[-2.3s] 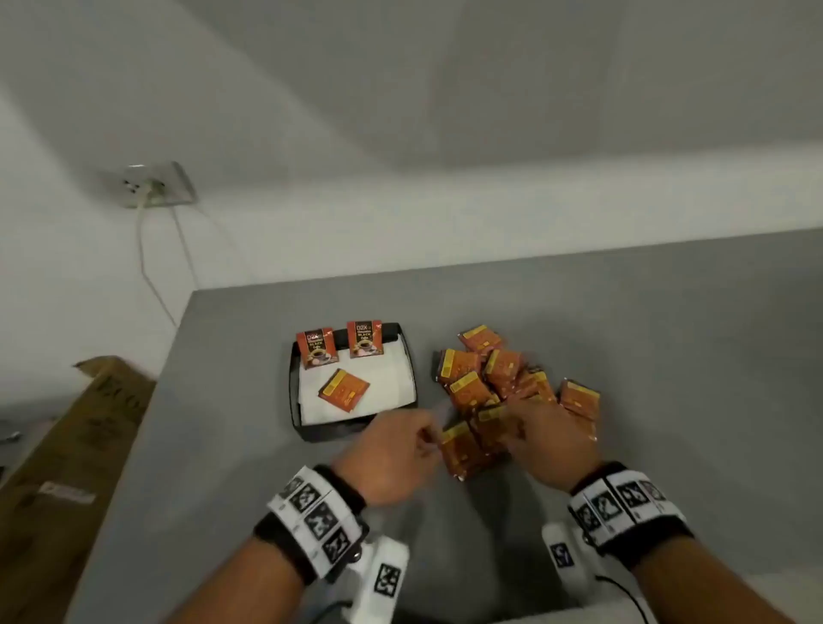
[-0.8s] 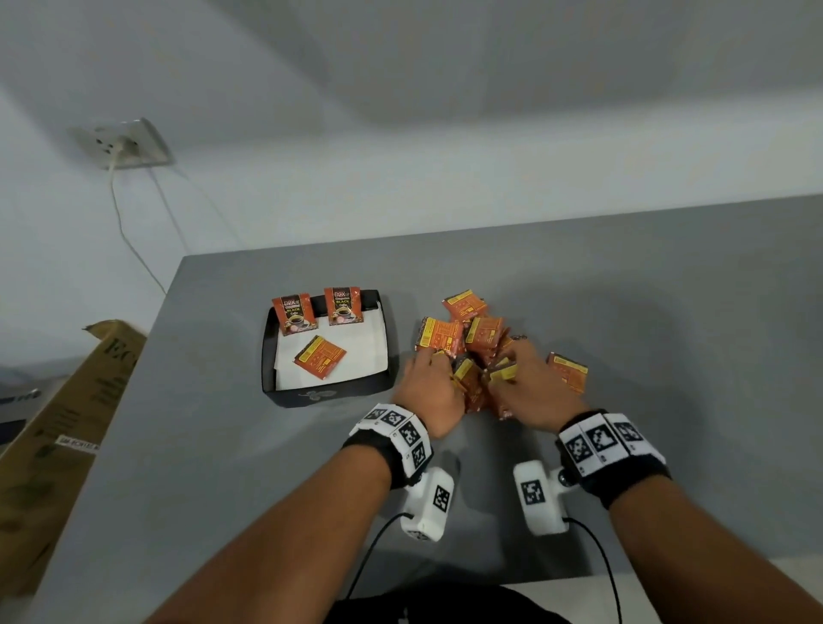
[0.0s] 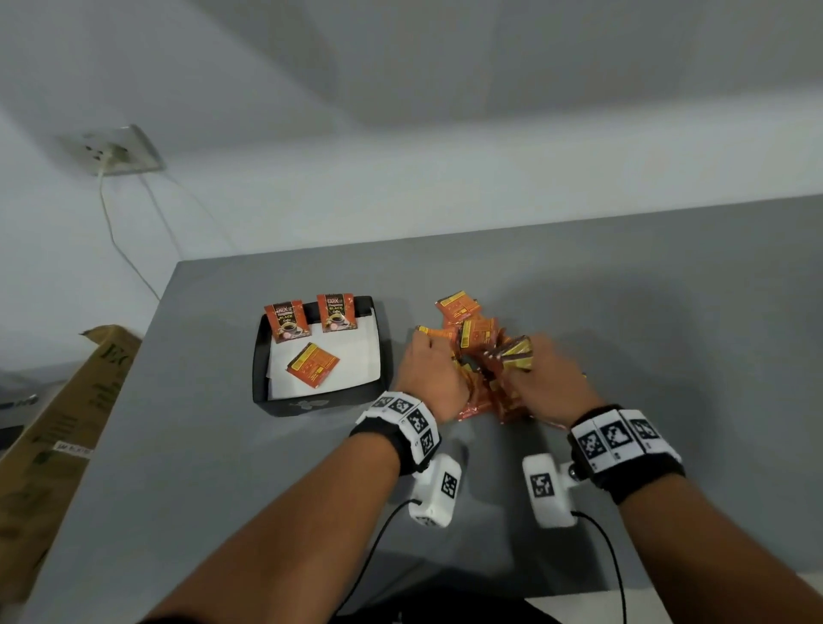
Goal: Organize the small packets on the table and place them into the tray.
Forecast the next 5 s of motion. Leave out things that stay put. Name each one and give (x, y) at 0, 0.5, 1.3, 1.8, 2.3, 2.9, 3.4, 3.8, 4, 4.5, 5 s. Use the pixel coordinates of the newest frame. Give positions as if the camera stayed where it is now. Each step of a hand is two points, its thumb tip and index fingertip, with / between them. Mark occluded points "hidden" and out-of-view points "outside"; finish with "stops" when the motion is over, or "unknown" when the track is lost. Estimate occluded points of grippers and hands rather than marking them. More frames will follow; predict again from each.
bunch of orange packets: (516, 354) (530, 362) (481, 314) (327, 375) (334, 412) (342, 415) (338, 413) (354, 413) stops
bunch of orange packets: (435, 335) (420, 330) (391, 322) (311, 379) (314, 396) (318, 419) (311, 419) (296, 422) stops
bunch of orange packets: hidden hidden hidden hidden hidden hidden hidden hidden (504, 376) (526, 386) (508, 381)
left hand: (456, 372)/(446, 349) (453, 369)/(445, 338) (385, 328)/(379, 319) (300, 391)/(310, 360) (315, 441)/(318, 412) (309, 438)/(311, 413) (315, 442)/(315, 406) (435, 400)/(437, 390) (471, 426)/(470, 376) (468, 410)/(476, 383) (475, 438)/(482, 387)
right hand: (496, 368)/(502, 362) (514, 375)/(522, 377) (480, 330)/(485, 319) (329, 387)/(322, 367) (348, 419)/(338, 408) (351, 418)/(346, 407) (338, 436)/(334, 390) (480, 377)/(487, 364) (497, 394)/(522, 365) (536, 388)/(547, 394) (509, 396)/(523, 370)

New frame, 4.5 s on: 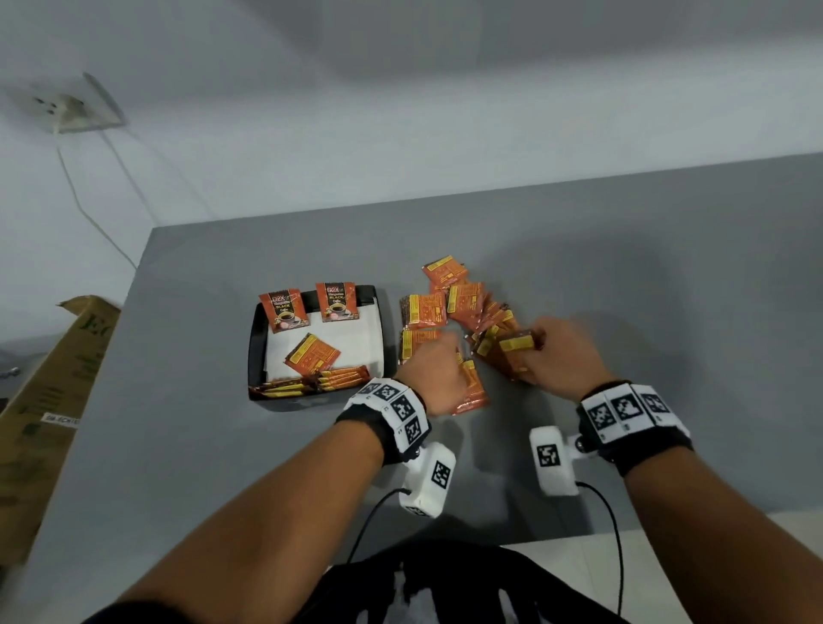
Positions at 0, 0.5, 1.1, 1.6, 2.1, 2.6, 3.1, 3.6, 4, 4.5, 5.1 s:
bunch of orange packets: (511, 349) (491, 345) (494, 290) (456, 300) (557, 313) (550, 337) (539, 356) (544, 354) (415, 278) (329, 359) (340, 374)
bunch of orange packets: (471, 386) (471, 386) (471, 386) (471, 386) (471, 386) (497, 368) (484, 388) (452, 350) (298, 339) (302, 353) (306, 368)
left hand: (454, 373)/(461, 347) (461, 400)/(468, 350) (449, 365)/(436, 329) (447, 354)/(435, 323) (437, 318)/(434, 288) (498, 385)/(489, 356) (486, 407)/(480, 363) (458, 347)/(454, 335) (285, 344)/(287, 332) (278, 335)/(293, 338) (292, 338)/(302, 339)
right hand: (521, 351)/(530, 356) (494, 358)/(509, 333) (497, 302)/(502, 294) (453, 310)/(468, 288) (551, 321)/(540, 319) (536, 351)/(568, 337) (527, 372)/(548, 365) (516, 375)/(552, 364) (400, 302)/(397, 265) (293, 378)/(308, 355) (298, 397)/(302, 351)

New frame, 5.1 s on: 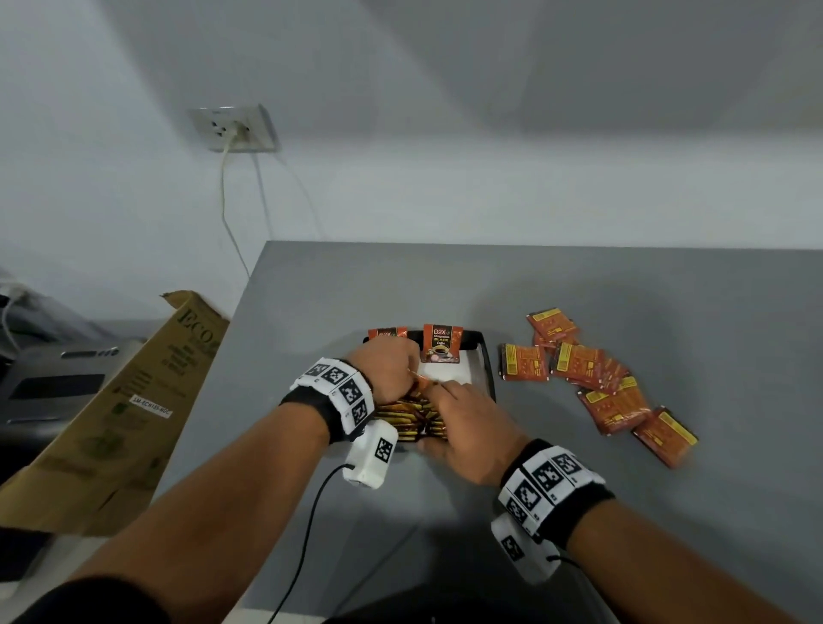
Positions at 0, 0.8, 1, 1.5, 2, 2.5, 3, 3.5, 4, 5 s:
bunch of orange packets: (409, 405) (410, 425) (413, 425) (410, 421) (411, 421) (393, 416) (393, 416) (393, 416) (393, 416) hidden
bunch of orange packets: (577, 363) (577, 363) (577, 363) (577, 363) (577, 363) (567, 358) (629, 341) (585, 359) (613, 332) (619, 340)
bunch of orange packets: (552, 325) (552, 325) (552, 325) (552, 325) (552, 325) (552, 325) (552, 325) (552, 325) (552, 325) (567, 320)
left hand: (406, 374)/(415, 377) (425, 451)/(406, 405) (425, 453)/(412, 399) (423, 452)/(411, 391) (429, 449)/(421, 384) (556, 385)/(545, 375) (534, 373)/(528, 347) (552, 371)/(532, 350) (539, 387)/(511, 351) (580, 318)/(558, 316)
right hand: (413, 439)/(417, 390) (425, 454)/(443, 376) (423, 442)/(443, 364) (419, 458)/(422, 389) (427, 441)/(439, 373) (577, 370)/(577, 349) (627, 355)/(630, 350) (583, 375)/(590, 349) (618, 338)/(624, 329) (609, 352)/(622, 336)

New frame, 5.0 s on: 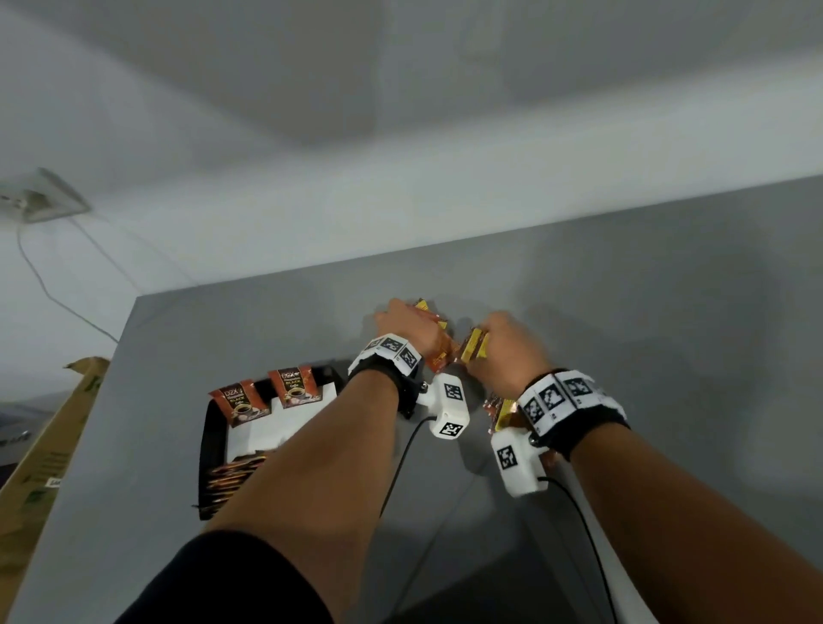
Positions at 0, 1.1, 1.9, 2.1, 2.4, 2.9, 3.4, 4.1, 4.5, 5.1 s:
bunch of orange packets: (475, 345) (497, 405) (288, 391) (254, 430) (253, 452) (266, 461) (264, 460) (267, 460) (265, 460) hidden
bunch of orange packets: (435, 328) (461, 343) (250, 395) (253, 432) (254, 448) (267, 458) (260, 459) (262, 458) (258, 458) hidden
left hand: (437, 328)/(421, 327) (463, 359)/(435, 331) (234, 411)/(243, 401) (223, 449)/(250, 430) (250, 493)/(263, 430) (265, 518)/(266, 428) (262, 518)/(260, 427) (262, 517)/(259, 431) (262, 519)/(252, 427) (289, 439)/(291, 410)
right hand: (470, 358)/(482, 338) (500, 420)/(503, 387) (304, 397)/(304, 384) (284, 431)/(271, 416) (254, 483)/(269, 437) (265, 514)/(280, 448) (270, 515)/(278, 451) (277, 512)/(281, 447) (275, 518)/(279, 433) (416, 368)/(438, 346)

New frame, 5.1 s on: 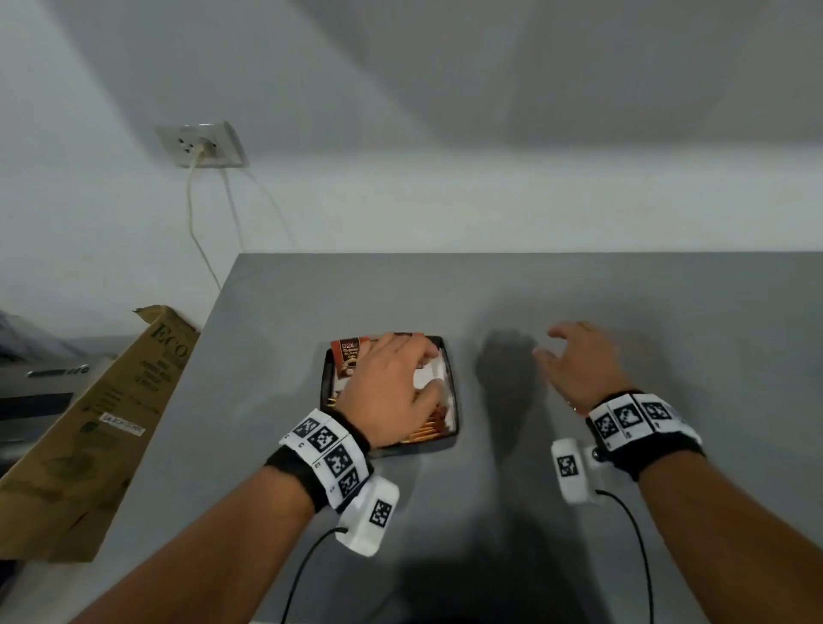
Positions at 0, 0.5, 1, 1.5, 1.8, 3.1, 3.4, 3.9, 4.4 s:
orange packet with coffee cup picture: (348, 356) (348, 356) (348, 356) (348, 356) (348, 356) hidden (368, 371) hidden hidden
orange packet with coffee cup picture: (404, 350) (404, 350) (404, 350) (404, 350) (404, 350) (404, 350) (396, 368) hidden hidden
bunch of orange packets: (600, 394) (597, 388) (685, 408) (675, 419) (664, 389) (400, 361) (389, 369) hidden hidden
bunch of orange packets: hidden hidden (622, 422) (618, 407) (608, 413) (369, 364) (368, 371) hidden hidden
left hand: (441, 382)/(438, 360) (574, 390)/(581, 371) (608, 408)/(614, 386) (624, 397)/(608, 376) (605, 419)/(598, 389) (351, 374)/(365, 356) (353, 377)/(363, 370) (369, 460)/(375, 384) (390, 455)/(381, 389)
right hand: (533, 348)/(549, 334) (590, 411)/(600, 397) (657, 413)/(683, 429) (643, 420)/(665, 434) (642, 391)/(646, 408) (413, 368)/(402, 350) (404, 369)/(393, 365) (404, 460)/(389, 388) (392, 450)/(384, 394)

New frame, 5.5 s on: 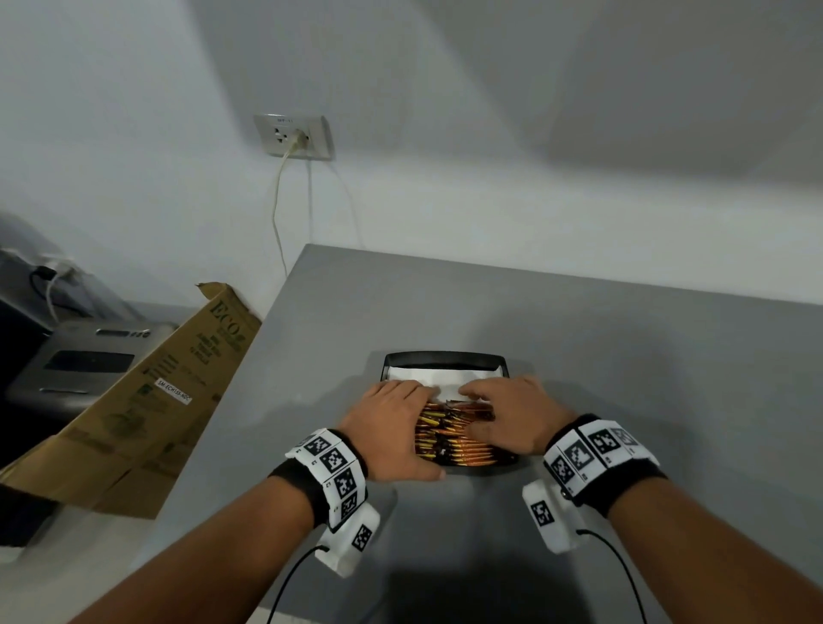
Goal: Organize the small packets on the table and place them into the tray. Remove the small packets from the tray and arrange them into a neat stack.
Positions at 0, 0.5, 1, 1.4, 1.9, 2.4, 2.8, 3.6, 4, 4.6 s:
orange packet with coffee cup picture: hidden hidden hidden hidden hidden hidden hidden (447, 365) (474, 360) (480, 375)
stack of orange packets: (453, 412) (456, 409) (453, 408) (457, 407) (478, 365) (443, 373) (436, 373) (407, 357) (421, 369) (377, 341)
left hand: (447, 471)/(437, 390) (464, 426)/(433, 396) (462, 425)/(431, 399) (455, 417)/(431, 397) (471, 381)/(447, 355) (463, 360)/(469, 352) (447, 372)/(463, 354) (439, 363)/(443, 346) (437, 375)/(449, 357) (416, 362)/(406, 340)
right hand: (462, 421)/(458, 386) (465, 408)/(460, 398) (462, 401)/(459, 386) (465, 410)/(459, 388) (483, 376)/(484, 350) (435, 426)/(431, 309) (426, 421)/(418, 331) (464, 392)/(451, 377) (465, 355)/(456, 339) (480, 369)/(472, 355)

